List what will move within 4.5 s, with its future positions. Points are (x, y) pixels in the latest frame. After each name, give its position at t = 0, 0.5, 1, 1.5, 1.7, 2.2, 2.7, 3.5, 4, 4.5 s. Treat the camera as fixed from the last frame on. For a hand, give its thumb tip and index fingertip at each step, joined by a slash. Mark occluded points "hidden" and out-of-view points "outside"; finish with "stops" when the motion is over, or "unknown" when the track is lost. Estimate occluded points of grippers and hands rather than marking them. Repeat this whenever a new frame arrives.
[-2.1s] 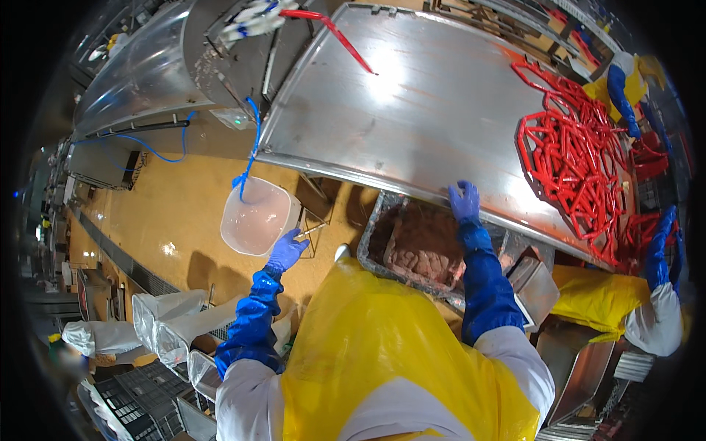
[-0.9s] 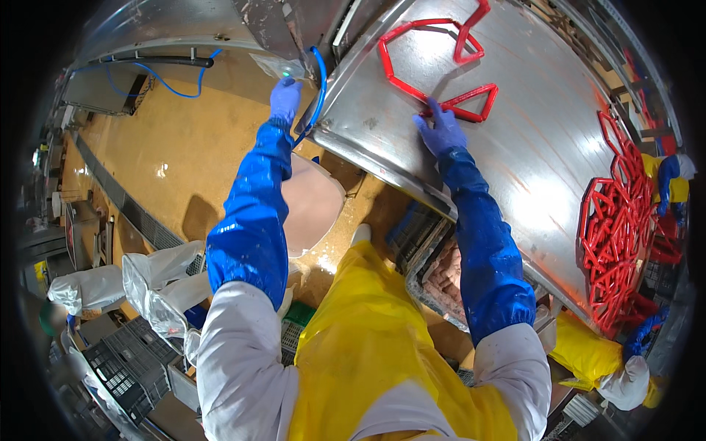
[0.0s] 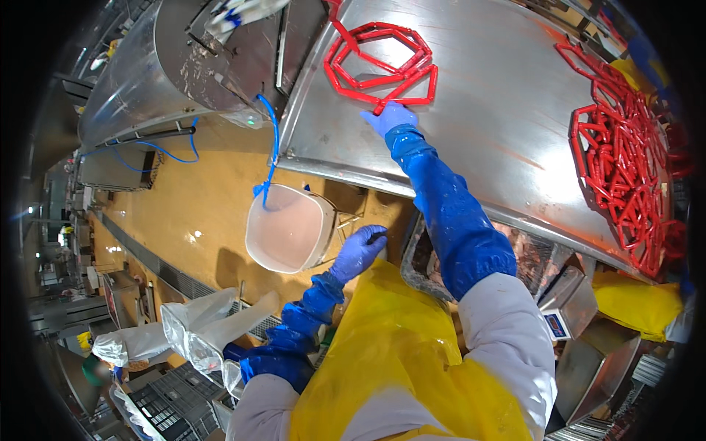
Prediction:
long chain of red sausages: (381, 68) (377, 163) (389, 186) (435, 171) (433, 173) (461, 114) (471, 124) (471, 141) (477, 133) (463, 125)
left hand: (383, 241)/(383, 232) (423, 182)/(430, 193) (484, 272)/(487, 258) (384, 149)/(382, 143) (383, 151)/(377, 144) (466, 160)/(462, 150) (494, 217)/(486, 205) (489, 218)/(490, 213) (496, 200)/(490, 200) (486, 193)/(484, 189)
right hand: (378, 110)/(387, 109) (432, 239)/(429, 246) (495, 290)/(484, 298) (654, 288)/(645, 294) (666, 282)/(659, 284) (638, 158)/(620, 155) (514, 211)/(505, 209) (495, 219)/(490, 226) (496, 215)/(498, 212) (484, 199)/(481, 197)

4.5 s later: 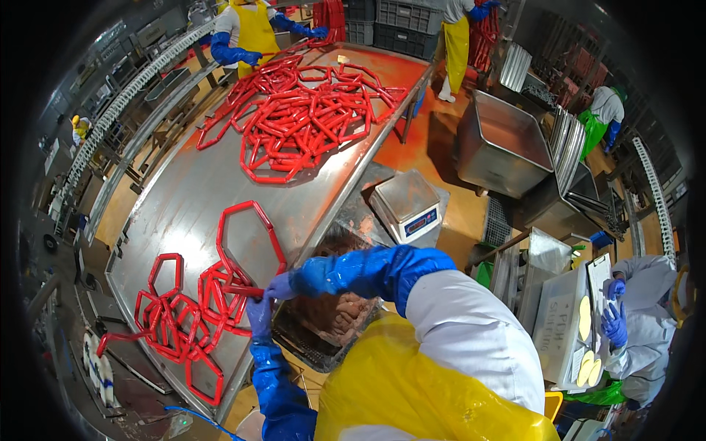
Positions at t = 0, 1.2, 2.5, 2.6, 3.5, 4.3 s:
long chain of red sausages: (210, 303) (203, 310) (202, 318) (201, 316) (186, 314) (186, 314)
left hand: (268, 293)/(267, 292) (269, 299)/(270, 295) (266, 306)/(255, 305) (241, 293)/(227, 288) (283, 436)/(291, 433) (320, 421)/(317, 421)
right hand: (270, 297)/(272, 296) (274, 297)/(270, 294) (265, 265)/(268, 269) (262, 259)/(265, 261) (278, 377)/(280, 373) (372, 336)/(372, 326)

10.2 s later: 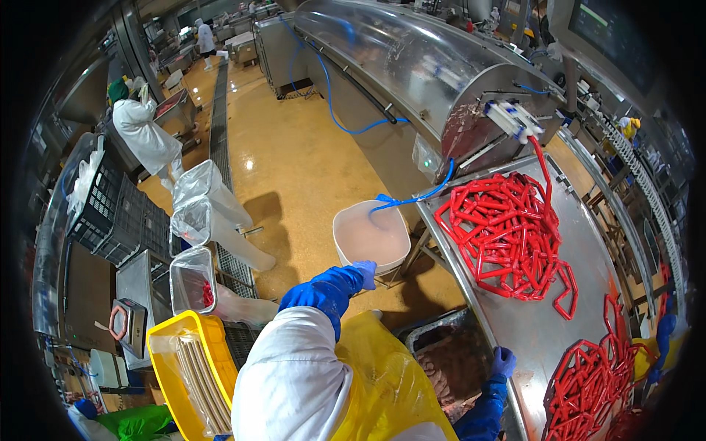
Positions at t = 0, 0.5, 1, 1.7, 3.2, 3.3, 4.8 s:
left hand: (372, 286)/(371, 270) (370, 287)/(367, 267) (369, 286)/(367, 265) (416, 270)/(415, 283) (394, 310)/(392, 308) (404, 307)/(402, 303) (500, 331)/(500, 322)
right hand: (498, 349)/(502, 352) (497, 348)/(500, 351) (495, 350)/(499, 351) (432, 302)/(426, 299) (498, 348)/(500, 349) (498, 348)/(500, 349) (515, 333)/(514, 332)

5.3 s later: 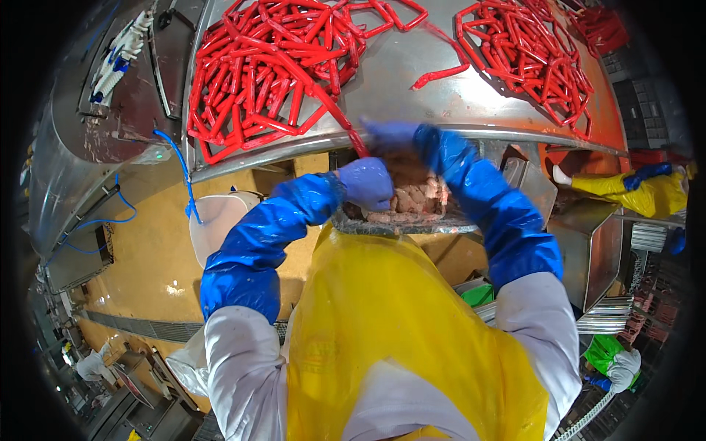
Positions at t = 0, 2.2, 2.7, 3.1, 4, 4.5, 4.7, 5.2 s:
long chain of red sausages: (270, 68) (266, 66) (287, 60) (287, 61) (272, 63) stops
left hand: (382, 203)/(374, 193) (321, 88)/(327, 87) (391, 93)/(397, 94) (425, 84)/(435, 84) (331, 73)/(341, 77) (349, 96)/(348, 95) (349, 112)/(344, 106) (346, 108)/(357, 112)
right hand: (369, 117)/(373, 133) (476, 66)/(454, 58) (592, 167)/(573, 144) (629, 198)/(613, 170) (355, 54)/(336, 65) (363, 89)/(364, 97) (351, 130)/(352, 135) (353, 113)/(346, 109)

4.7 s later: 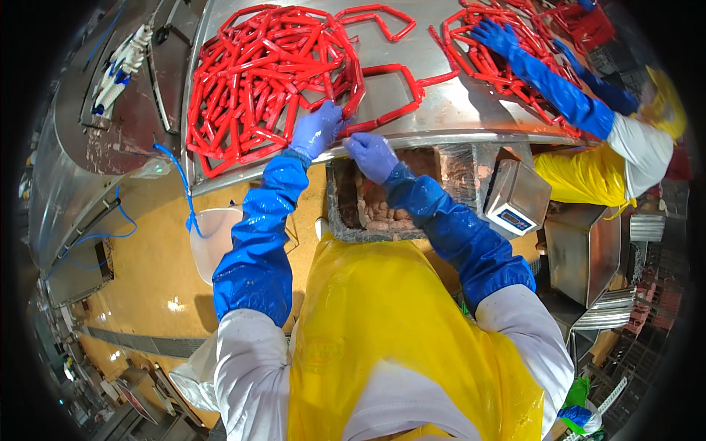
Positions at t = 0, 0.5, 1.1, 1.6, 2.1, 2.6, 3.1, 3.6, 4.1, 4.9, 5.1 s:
long chain of red sausages: (270, 83) (268, 82) (270, 82) (267, 80) (273, 80) (270, 84) (266, 87) (267, 83) (272, 78) (283, 75) (282, 77)
left hand: (343, 122)/(337, 117) (339, 119)/(350, 123) (360, 135)/(355, 125) (341, 118)/(346, 123) (340, 118)/(345, 114) (354, 119)/(356, 124) (354, 111)/(352, 117) (374, 114)/(377, 103) (334, 148)/(325, 145) (406, 158)/(405, 149) (382, 179)/(377, 174)
right hand: (345, 140)/(346, 145) (346, 123)/(340, 120) (367, 147)/(373, 151) (363, 132)/(364, 140) (350, 108)/(355, 104) (355, 133)/(361, 130) (354, 147)/(360, 154) (372, 112)/(367, 127) (390, 140)/(392, 139) (404, 159)/(404, 146) (383, 185)/(381, 181)

